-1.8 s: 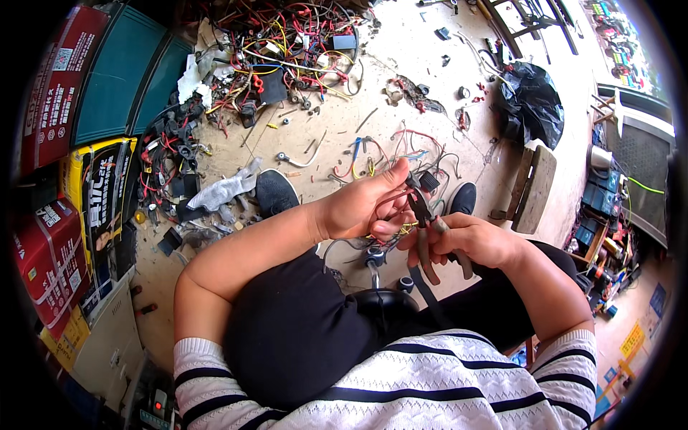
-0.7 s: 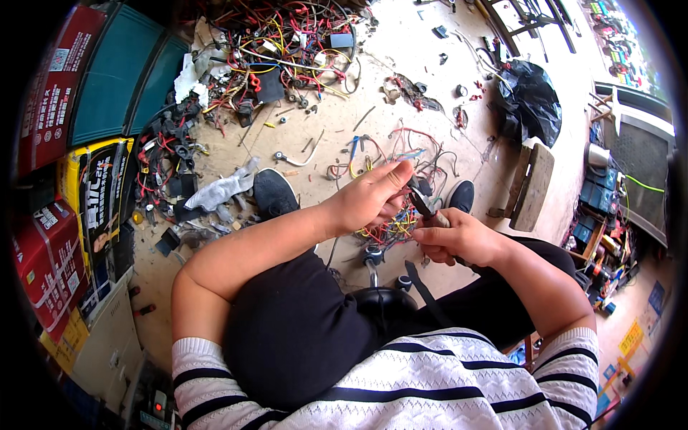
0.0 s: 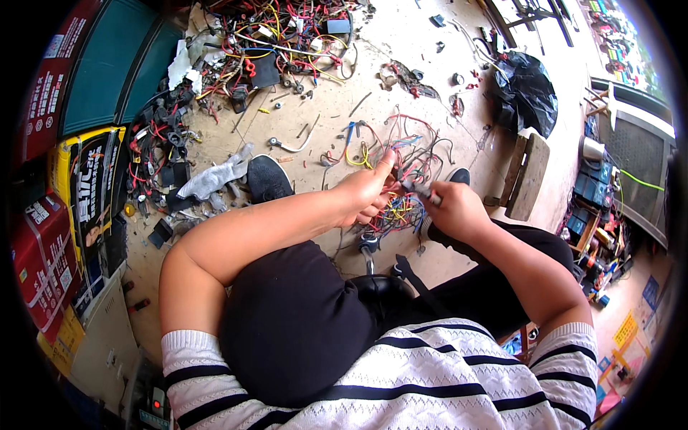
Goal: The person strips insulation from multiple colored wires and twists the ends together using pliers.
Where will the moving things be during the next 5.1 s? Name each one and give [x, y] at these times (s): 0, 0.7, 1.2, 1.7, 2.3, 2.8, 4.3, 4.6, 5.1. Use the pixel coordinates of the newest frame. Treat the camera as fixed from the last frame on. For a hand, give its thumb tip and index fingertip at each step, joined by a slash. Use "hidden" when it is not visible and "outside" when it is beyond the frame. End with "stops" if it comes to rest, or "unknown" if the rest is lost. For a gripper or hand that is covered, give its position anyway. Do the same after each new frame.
pliers with worn handles: [428, 195] [438, 187] [434, 189] [434, 192] [435, 192] [437, 187] [479, 147] [510, 147] [485, 152]
black connector with red wires: [396, 181] [405, 137] [410, 145] [411, 149] [412, 149] [416, 141] [454, 155] hidden hidden
left hand: [389, 151]/[399, 192] [406, 149]/[415, 165] [404, 157]/[406, 179] [405, 161]/[405, 183] [406, 163]/[405, 184] [411, 153]/[402, 139] [385, 136]/[403, 153] [382, 122]/[407, 135] [373, 173]/[363, 174]
right hand: [425, 200]/[434, 201] [433, 207]/[419, 207] [436, 209]/[420, 211] [436, 214]/[423, 218] [438, 215]/[420, 220] [426, 195]/[433, 222] [457, 160]/[467, 165] [516, 116]/[506, 115] [469, 156]/[459, 154]

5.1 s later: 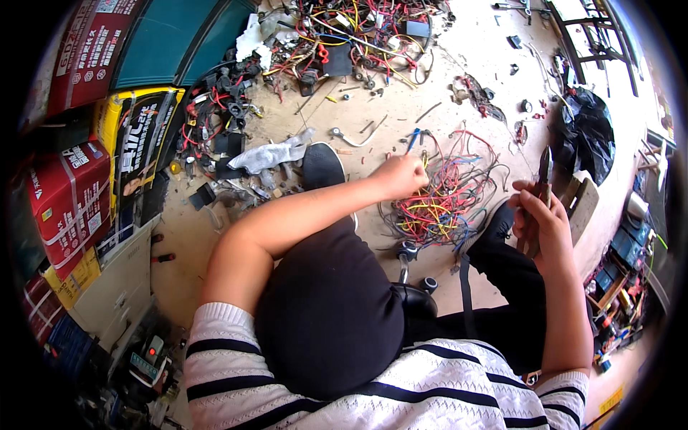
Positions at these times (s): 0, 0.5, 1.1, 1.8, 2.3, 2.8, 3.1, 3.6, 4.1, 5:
pliers with worn handles: [542, 191] [528, 199] [498, 201] [429, 310] [455, 277] [517, 199] [487, 218] [484, 219] [485, 215] [542, 138]
curved white cable with metal end: [360, 144] [364, 133] [524, 155] hidden hidden hidden hidden hidden hidden hidden
yellow wire with black connector: hidden hidden hidden [396, 290] [440, 243] [477, 195] [479, 168] [481, 177] [472, 180] [531, 114]
left hand: [428, 184]/[418, 182] [358, 145]/[357, 138] [471, 149]/[483, 151] [264, 69]/[266, 75] [493, 122]/[498, 110] [469, 184]/[468, 191] [470, 167]/[469, 170] [472, 179]/[471, 175] [476, 184]/[476, 177] [529, 115]/[522, 112]
right hand: [526, 192]/[517, 186] [512, 204]/[506, 209] [482, 202]/[478, 199] [433, 318]/[431, 309] [457, 282]/[464, 280] [507, 193]/[494, 211] [482, 238]/[466, 228] [481, 240]/[465, 234] [477, 225]/[466, 237] [532, 135]/[540, 150]

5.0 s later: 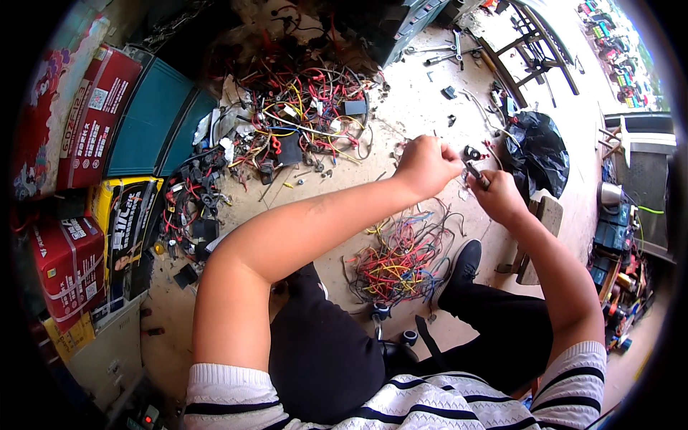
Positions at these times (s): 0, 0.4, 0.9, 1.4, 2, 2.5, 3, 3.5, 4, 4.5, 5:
pliers with worn handles: [480, 180] [523, 169] [530, 240] [505, 254] [489, 264] [476, 266] [481, 269] [481, 270] [456, 273] [443, 272] [444, 269]
flat dark plastic piece: [289, 148] [289, 148] [289, 148] [292, 183] hidden hidden hidden hidden hidden hidden hidden
thin yellow wire: hidden hidden hidden hidden [248, 154] [264, 144] [384, 249] [373, 258] [373, 258] hidden hidden
white wire with red terminals: hidden hidden hidden hidden hidden hidden hidden [287, 140] [377, 194] [410, 225] [408, 233]
left hand: [458, 165]/[452, 165] [442, 227]/[435, 227] [299, 157]/[298, 156] [288, 174]/[291, 180] [364, 173]/[365, 169] [295, 150]/[295, 147] [377, 265]/[379, 252] [296, 158]/[289, 158] [392, 202]/[392, 197] [423, 238]/[428, 231] [423, 244]/[427, 235]
right hand: [470, 181]/[481, 191] [516, 157]/[510, 165] [518, 242]/[505, 253] [492, 255]/[486, 263] [473, 265]/[469, 271] [462, 269]/[459, 273] [465, 271]/[462, 275] [466, 274]/[464, 277] [451, 292]/[434, 285] [442, 292]/[422, 292] [441, 284]/[422, 292]

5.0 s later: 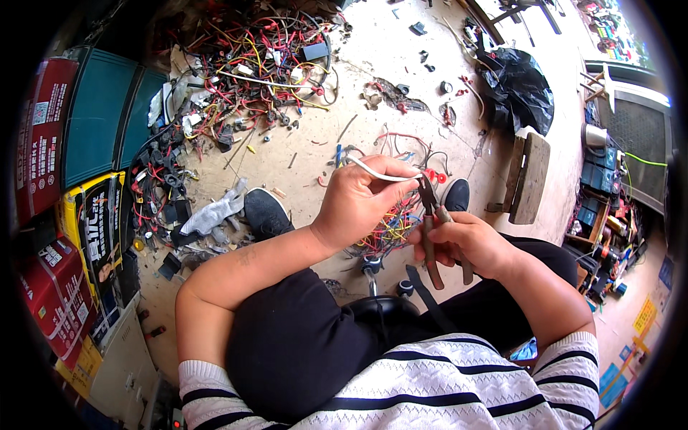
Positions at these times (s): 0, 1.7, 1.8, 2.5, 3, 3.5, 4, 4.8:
pliers with worn handles: [435, 215] [473, 175] [474, 175] [437, 229] [428, 254] [426, 246] [433, 220] [426, 222]
white wire with red terminals: [389, 177] [430, 201] [431, 199] hidden hidden hidden hidden hidden
small black relay block: [226, 137] [226, 137] [226, 137] [226, 137] [226, 137] [219, 137] [325, 146] [292, 141]
left hand: [408, 188]/[411, 178] [419, 215]/[415, 222] [420, 214]/[415, 222] [341, 191]/[342, 188] [328, 137]/[328, 132] [235, 133]/[220, 132] [320, 150]/[319, 140] [300, 149]/[299, 145]
right hand: [434, 232]/[414, 243] [451, 177]/[448, 188] [454, 175]/[449, 187] [433, 241]/[445, 240] [425, 265]/[437, 259] [422, 257]/[434, 251] [422, 233]/[418, 242] [428, 237]/[418, 241]

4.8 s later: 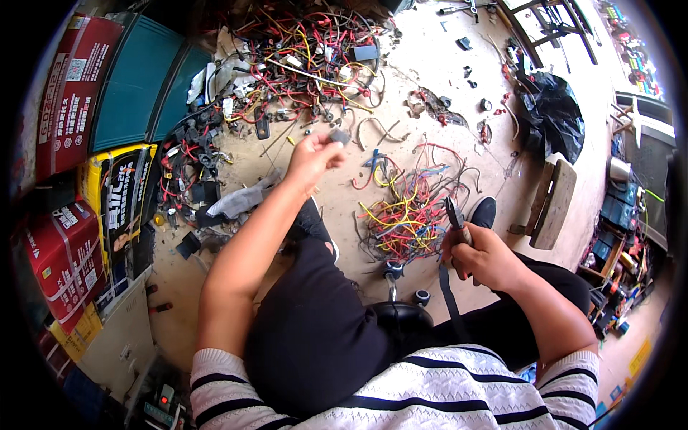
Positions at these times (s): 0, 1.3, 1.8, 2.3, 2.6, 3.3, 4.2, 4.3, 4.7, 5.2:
pliers with worn handles: [459, 233] [463, 223] [453, 228] [448, 231] [447, 219] [450, 225] [440, 253] [446, 250] [448, 228] [446, 228]
small black relay block: [339, 138] [432, 193] [435, 208] [426, 217] [422, 207] [421, 219] [409, 242] [403, 240] [417, 193] [423, 195]
left hand: [343, 146]/[342, 142] [427, 202]/[425, 196] [438, 202]/[433, 206] [430, 205]/[426, 217] [427, 191]/[431, 204] [434, 194]/[437, 211] [419, 227]/[412, 244] [414, 231]/[400, 246] [417, 189]/[415, 183] [426, 204]/[424, 190]
right hand: [459, 249]/[449, 251] [463, 236]/[469, 228] [445, 234]/[461, 239] [449, 236]/[458, 237] [448, 227]/[456, 223] [447, 234]/[459, 224] [443, 251]/[456, 252] [446, 253]/[459, 254] [436, 236]/[444, 252] [436, 244]/[432, 257]

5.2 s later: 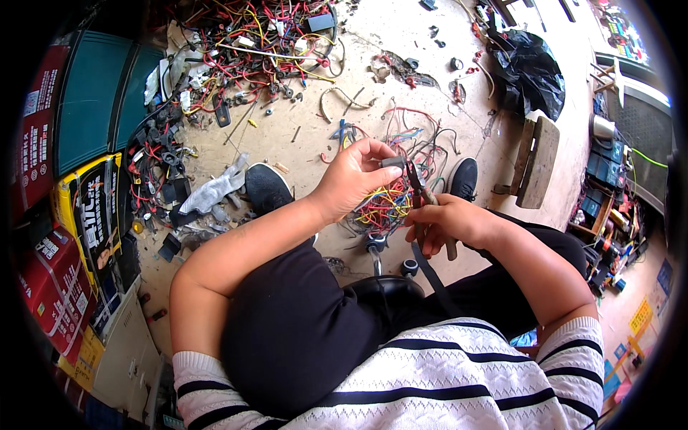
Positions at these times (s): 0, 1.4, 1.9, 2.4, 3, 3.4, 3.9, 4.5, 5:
pliers with worn handles: [423, 196] [423, 205] [424, 189] [427, 191] [426, 191] [422, 208] [428, 209] [415, 206] [511, 127]
small black relay block: [392, 163] [388, 187] [387, 170] [390, 171] [390, 176] [388, 198] [376, 221] [390, 217] [484, 104]
left hand: [396, 172]/[393, 158] [405, 186]/[385, 195] [402, 177]/[399, 166] [406, 181]/[410, 159] [400, 185]/[396, 169] [392, 205]/[381, 197] [383, 224]/[375, 220] [396, 204]/[406, 217] [352, 149]/[350, 158]
right hand: [413, 215]/[411, 228] [409, 214]/[430, 232] [410, 201]/[431, 217] [414, 204]/[426, 208] [415, 203]/[434, 207] [413, 214]/[430, 222] [425, 217]/[440, 221] [397, 225]/[395, 206] [481, 125]/[482, 127]

